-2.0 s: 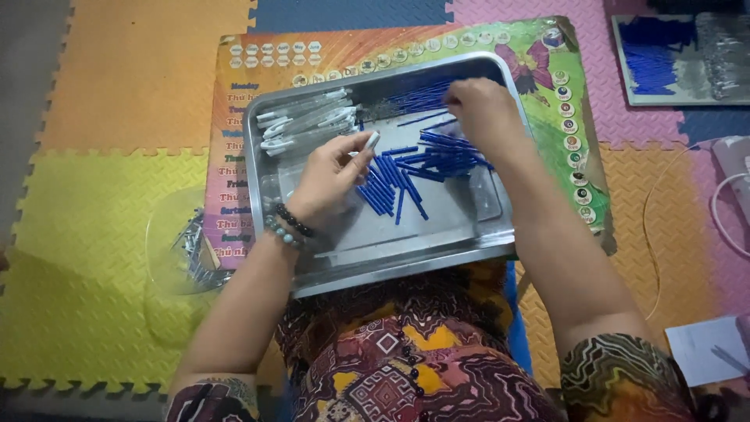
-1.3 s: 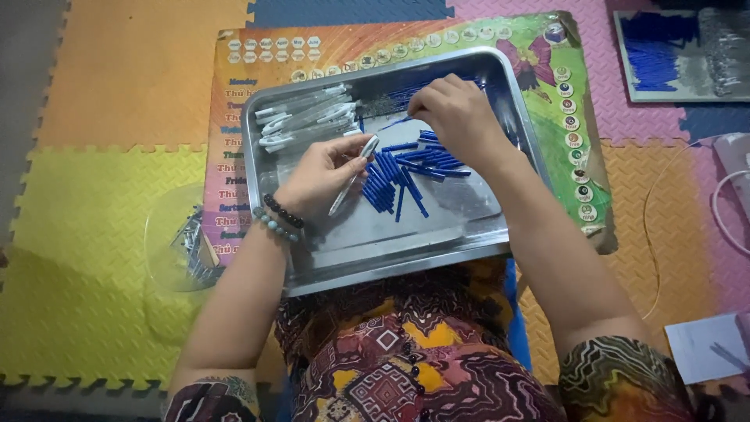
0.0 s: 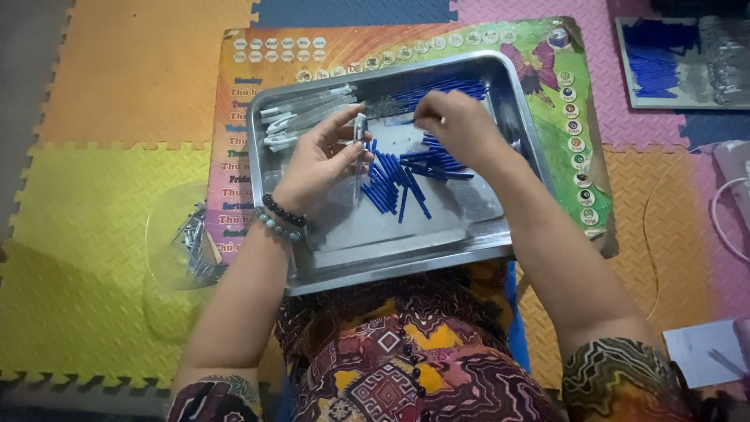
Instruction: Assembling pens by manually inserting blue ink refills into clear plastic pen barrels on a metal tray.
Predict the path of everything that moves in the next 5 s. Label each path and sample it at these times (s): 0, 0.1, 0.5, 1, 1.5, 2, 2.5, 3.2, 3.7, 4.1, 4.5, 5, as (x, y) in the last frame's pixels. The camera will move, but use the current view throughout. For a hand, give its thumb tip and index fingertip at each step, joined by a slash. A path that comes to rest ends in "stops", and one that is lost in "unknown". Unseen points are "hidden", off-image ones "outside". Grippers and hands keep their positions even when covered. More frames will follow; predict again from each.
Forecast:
clear pen barrel with white clip: (357, 155) (355, 161) (357, 155) (366, 156) (368, 156) (383, 135) (382, 137) (176, 233) hidden hidden hidden hidden
blue plastic pen tube: hidden (403, 111) (396, 123) (396, 126) hidden hidden hidden hidden hidden hidden hidden hidden
left hand: (362, 144)/(361, 107) (364, 147)/(367, 123) (364, 153)/(368, 132) (372, 158)/(378, 140) (374, 157)/(378, 138) (366, 155)/(373, 144) (368, 156)/(373, 145) (168, 259)/(171, 249) (189, 156)/(183, 136) (345, 162)/(346, 150) (367, 151)/(371, 134) (375, 143)/(381, 132)
right hand: (421, 126)/(421, 120) (423, 108)/(419, 104) (416, 113)/(412, 112) (410, 121)/(407, 112) (403, 129)/(395, 127) (415, 108)/(412, 106) (415, 109)/(411, 107) (410, 143)/(408, 141) (410, 131)/(396, 119) (407, 122)/(403, 109) (386, 124)/(395, 113) (431, 97)/(427, 88)

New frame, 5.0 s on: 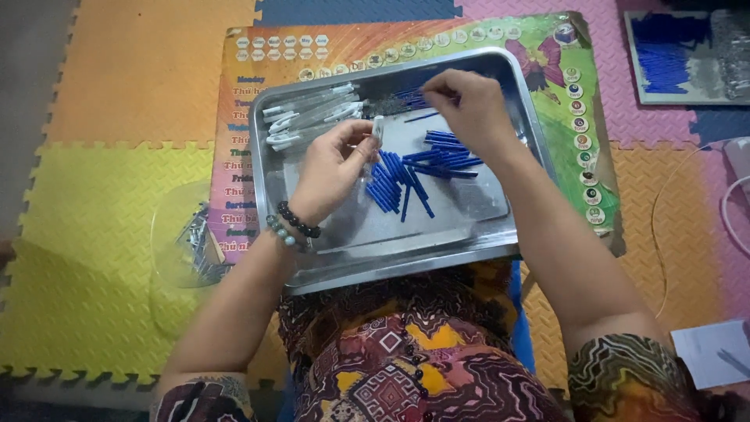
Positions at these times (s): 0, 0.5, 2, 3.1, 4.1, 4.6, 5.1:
clear pen barrel with white clip: (370, 152) (360, 170) (360, 156) (371, 177) stops
blue plastic pen tube: hidden hidden hidden (408, 117) (401, 122) (394, 132) hidden
left hand: (373, 145)/(380, 133) (365, 158)/(372, 139) (359, 146)/(367, 125) (372, 171)/(383, 139) (375, 166)/(387, 147) stops
right hand: (430, 97)/(426, 89) (428, 102)/(427, 101) (435, 163)/(431, 159) (409, 117)/(407, 113) (409, 112)/(409, 106) (400, 128)/(401, 126) (398, 135)/(399, 131)

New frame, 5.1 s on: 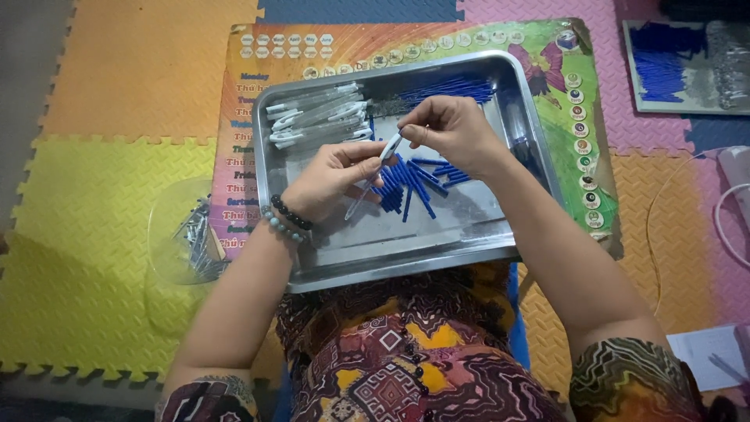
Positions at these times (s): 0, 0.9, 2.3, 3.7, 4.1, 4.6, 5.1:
clear pen barrel with white clip: (374, 175) (158, 197) hidden hidden hidden hidden hidden
clear pen barrel with white clip: hidden (341, 184) (352, 170) (375, 152) (367, 148) (368, 152) (373, 163)
thin blue ink refill: hidden hidden hidden hidden (442, 119) (409, 113) (399, 126)
left hand: (379, 162)/(390, 144) (184, 196)/(181, 179) (347, 180)/(346, 164) (372, 139)/(376, 126) (369, 142)/(374, 126) (371, 148)/(381, 131) (376, 156)/(390, 140)
right hand: (402, 132)/(404, 128) (418, 117)/(411, 107) (411, 103)/(415, 98) (457, 100)/(455, 96) (451, 114)/(446, 107) (431, 105)/(426, 104) (408, 118)/(393, 100)

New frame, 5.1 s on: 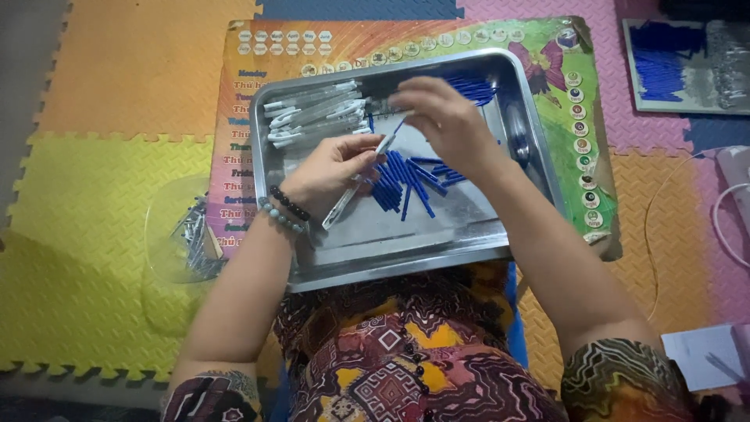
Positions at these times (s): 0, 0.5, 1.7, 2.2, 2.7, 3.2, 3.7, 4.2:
clear pen barrel with white clip: (371, 164) (373, 160) (372, 161) (374, 165) (374, 165) (374, 167) (318, 115) (174, 217)
blue plastic pen tube: hidden hidden (412, 107) (404, 117) (399, 122) hidden hidden hidden
left hand: (375, 157)/(389, 142) (370, 149)/(367, 101) (377, 154)/(392, 138) (380, 154)/(391, 142) (380, 152)/(388, 138) (379, 152)/(388, 137) (316, 120)/(316, 98) (175, 226)/(170, 212)
right hand: (407, 120)/(392, 102) (438, 162)/(432, 157) (411, 116)/(412, 84) (410, 109)/(415, 96) (407, 113)/(399, 111) (400, 124)/(396, 126) (427, 107)/(423, 97) (416, 120)/(410, 106)

